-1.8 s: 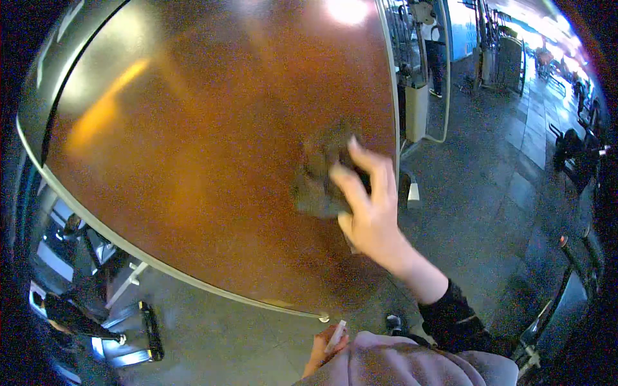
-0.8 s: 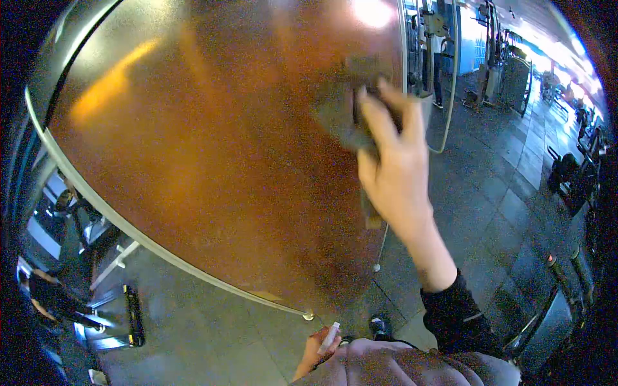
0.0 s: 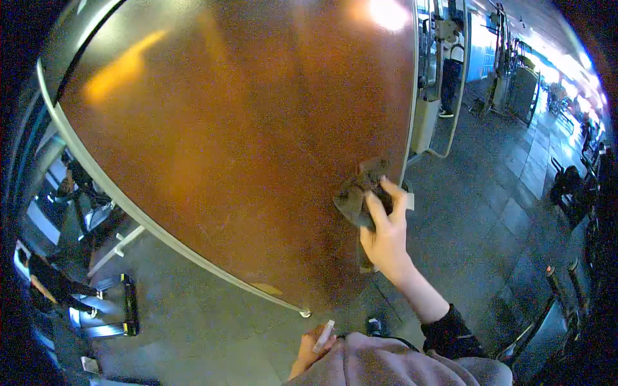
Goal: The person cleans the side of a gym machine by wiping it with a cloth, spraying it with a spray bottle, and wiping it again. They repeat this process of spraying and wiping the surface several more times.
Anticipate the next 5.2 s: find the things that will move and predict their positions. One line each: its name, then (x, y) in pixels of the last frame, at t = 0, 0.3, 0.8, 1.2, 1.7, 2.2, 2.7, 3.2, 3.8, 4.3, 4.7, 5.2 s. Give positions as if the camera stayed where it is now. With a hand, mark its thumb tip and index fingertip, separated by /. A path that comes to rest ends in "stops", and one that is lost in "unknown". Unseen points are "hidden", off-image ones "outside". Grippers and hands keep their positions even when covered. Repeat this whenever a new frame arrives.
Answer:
dark gray cleaning cloth: (361, 197) (374, 56) (359, 133) (355, 207) (327, 150) (309, 109) (303, 76) (311, 92) (402, 87) (389, 114) (376, 186) (402, 162)
right hand: (366, 224)/(366, 190) (383, 83)/(385, 38) (374, 160)/(370, 121) (363, 234)/(358, 207) (350, 174)/(329, 146) (340, 138)/(319, 101) (348, 123)/(318, 66) (346, 127)/(320, 89) (405, 88)/(413, 61) (397, 125)/(403, 94) (381, 197)/(384, 169) (402, 156)/(411, 144)

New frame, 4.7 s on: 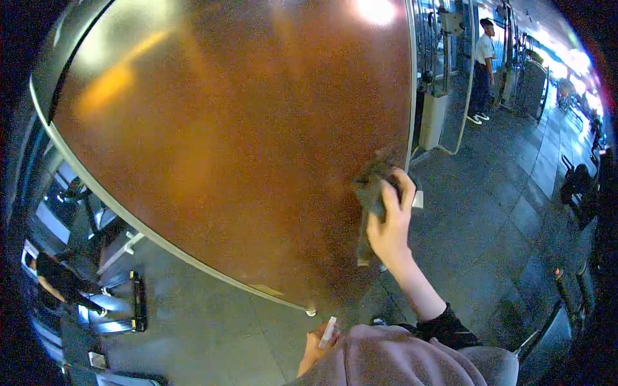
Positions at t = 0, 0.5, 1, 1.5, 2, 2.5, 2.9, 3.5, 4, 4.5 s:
dark gray cleaning cloth: (373, 191) (405, 162) (404, 162) (402, 132) (319, 196) (289, 244) (218, 208) (317, 159) (386, 174) (382, 178)
clear spray bottle with white nozzle: (328, 333) (329, 333) (332, 337) (326, 339) (314, 345) (314, 347) (306, 347) (268, 338) (249, 267) (253, 272)
left hand: (337, 332)/(333, 325) (338, 334)/(334, 325) (340, 339)/(337, 330) (336, 340)/(332, 333) (324, 344)/(319, 338) (323, 346)/(317, 339) (315, 347)/(310, 341) (279, 331)/(277, 324) (255, 255)/(257, 260) (260, 262)/(255, 255)
right hand: (379, 202)/(381, 173) (405, 157)/(414, 144) (405, 157)/(412, 145) (402, 125)/(413, 112) (337, 220)/(331, 199) (279, 262)/(263, 255) (218, 235)/(194, 213) (329, 174)/(331, 154) (369, 185)/(387, 172) (364, 192)/(382, 180)

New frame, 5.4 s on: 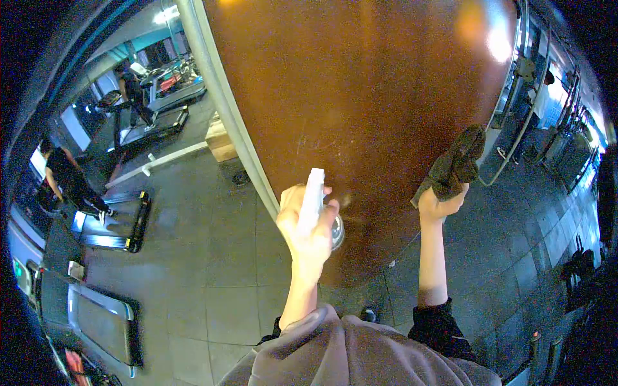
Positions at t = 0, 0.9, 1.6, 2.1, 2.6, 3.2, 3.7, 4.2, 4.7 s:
dark gray cleaning cloth: (454, 166) (327, 166) (328, 179) (370, 85) (348, 165) (354, 211) (394, 71) (394, 202) (412, 115)
clear spray bottle with white nozzle: (318, 208) (285, 258) (274, 301) (281, 305) (302, 301) (305, 299) (298, 304) stops
left hand: (332, 204)/(325, 194) (286, 252)/(284, 240) (272, 288)/(274, 290) (285, 294)/(284, 292) (309, 294)/(309, 290) (314, 295)/(314, 290) (307, 296)/(305, 294) (314, 299)/(313, 295) (312, 300)/(310, 297)
right hand: (440, 170)/(456, 160) (291, 177)/(274, 157) (285, 188)/(273, 170) (377, 105)/(354, 64) (339, 180)/(326, 165) (331, 229)/(325, 219) (398, 91)/(374, 62) (378, 216)/(368, 209) (403, 138)/(394, 122)

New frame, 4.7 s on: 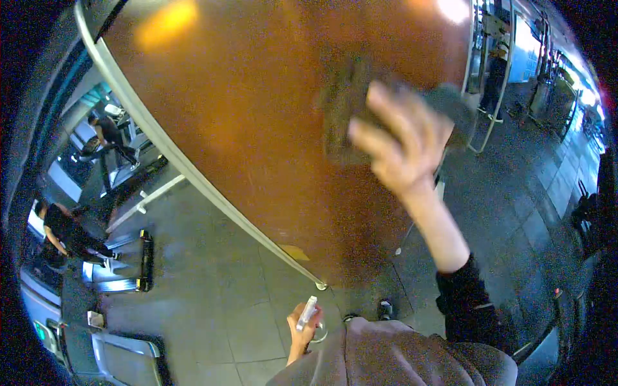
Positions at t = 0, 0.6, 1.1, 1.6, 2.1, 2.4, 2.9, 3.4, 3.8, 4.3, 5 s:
dark gray cleaning cloth: (372, 110) (419, 61) (352, 207) (309, 38) (344, 172) (284, 153) (292, 157) (298, 112) (317, 150) (310, 244) (333, 240)
clear spray bottle with white nozzle: (310, 319) (314, 314) (312, 314) (302, 326) (299, 327) (302, 328) (302, 328) (308, 324) stops
left hand: (319, 312)/(317, 310) (324, 312)/(323, 309) (322, 308)/(321, 305) (312, 322)/(307, 316) (308, 321)/(306, 320) (310, 322)/(307, 318) (309, 323)/(307, 321) (316, 318)/(314, 315) (317, 318)/(314, 314) (317, 319)/(315, 314) (316, 321)/(315, 318)
right hand: (368, 140)/(351, 125) (425, 78)/(431, 52) (322, 232)/(307, 228) (318, 55)/(269, 15) (329, 193)/(307, 186) (244, 180)/(229, 166) (244, 188)/(236, 175) (254, 163)/(242, 150) (308, 187)/(279, 174) (295, 262)/(284, 253) (316, 258)/(302, 250)

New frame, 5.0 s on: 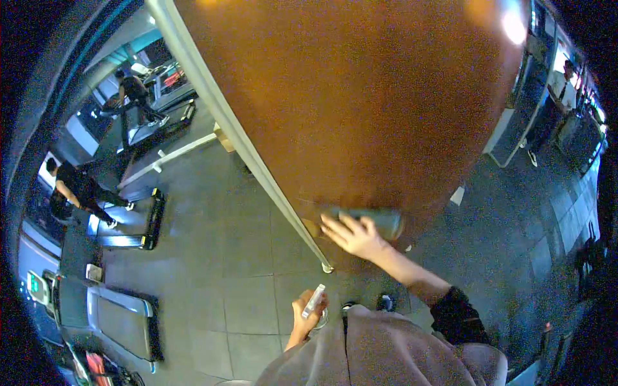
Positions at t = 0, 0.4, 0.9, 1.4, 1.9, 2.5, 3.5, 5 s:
dark gray cleaning cloth: (359, 221) (385, 203) (368, 242) (421, 164) (396, 240) (438, 131) (400, 202) (479, 108)
clear spray bottle with white nozzle: (315, 306) (314, 309) (320, 304) (324, 313) (344, 303) (362, 306) (370, 307) (363, 305)
left hand: (324, 304)/(323, 301) (324, 307)/(322, 301) (331, 303)/(329, 299) (333, 313)/(332, 307) (354, 303)/(353, 297) (372, 304)/(371, 300) (378, 306)/(379, 302) (374, 304)/(371, 299)
right hand: (338, 237)/(325, 226) (367, 220)/(356, 214) (350, 257)/(341, 249) (424, 184)/(417, 173) (388, 256)/(379, 253) (439, 148)/(441, 138) (393, 210)/(374, 217) (473, 110)/(510, 105)

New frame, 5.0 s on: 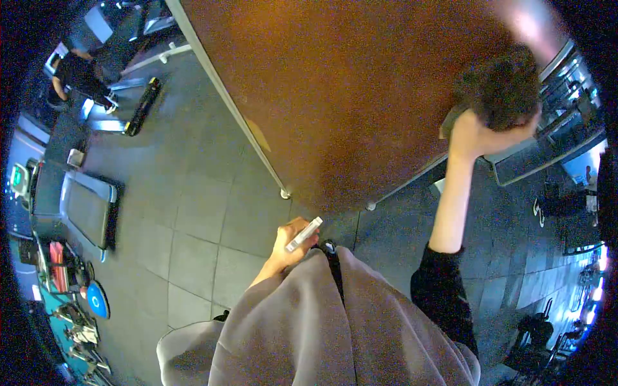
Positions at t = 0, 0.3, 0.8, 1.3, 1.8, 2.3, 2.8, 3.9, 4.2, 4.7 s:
dark gray cleaning cloth: (497, 89) (359, 177) (546, 94) (530, 124) (349, 38) (305, 93) (500, 143) (430, 70) (304, 77) (364, 152)
clear spray bottle with white nozzle: (304, 235) (305, 234) (301, 236) (297, 229) (282, 229) (268, 230) (301, 226) (295, 229) (284, 233) (272, 236)
left hand: (315, 238)/(314, 233) (315, 239)/(315, 232) (311, 238)/(312, 234) (307, 235)/(308, 228) (293, 234)/(294, 227) (278, 237)/(277, 232) (311, 231)/(311, 225) (302, 230)/(303, 227) (292, 239)/(293, 232) (281, 242)/(282, 235)
right hand: (490, 86)/(533, 107) (359, 187)/(355, 181) (537, 91)/(564, 99) (515, 123)/(540, 133) (327, 41)/(303, 13) (270, 104)/(256, 84) (496, 139)/(528, 154) (422, 88)/(450, 69) (265, 81)/(252, 56) (336, 161)/(319, 152)

